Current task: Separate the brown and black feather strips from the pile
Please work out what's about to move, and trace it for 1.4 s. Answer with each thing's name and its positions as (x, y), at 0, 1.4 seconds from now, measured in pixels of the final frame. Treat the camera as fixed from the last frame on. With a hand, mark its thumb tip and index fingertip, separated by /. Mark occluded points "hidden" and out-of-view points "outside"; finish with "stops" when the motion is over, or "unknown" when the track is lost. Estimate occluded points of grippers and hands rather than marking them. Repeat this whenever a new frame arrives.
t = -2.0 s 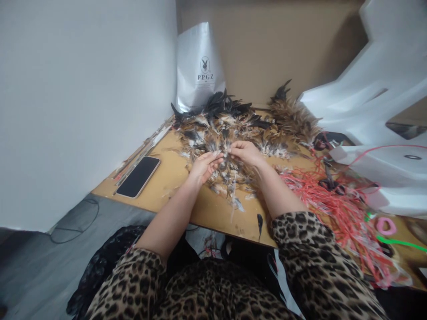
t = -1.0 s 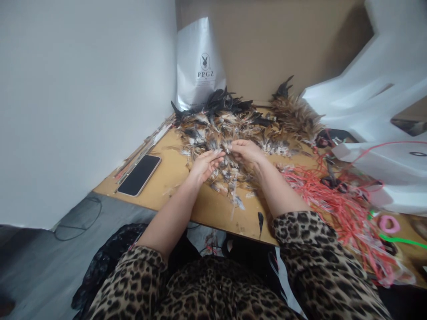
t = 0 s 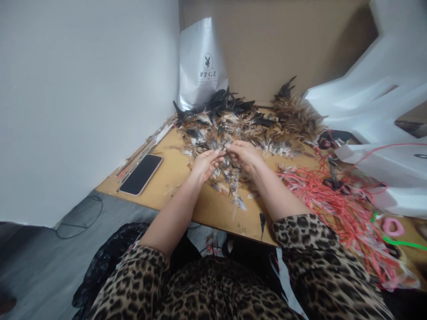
right hand: (225, 145)/(231, 150) (231, 152)/(233, 154)

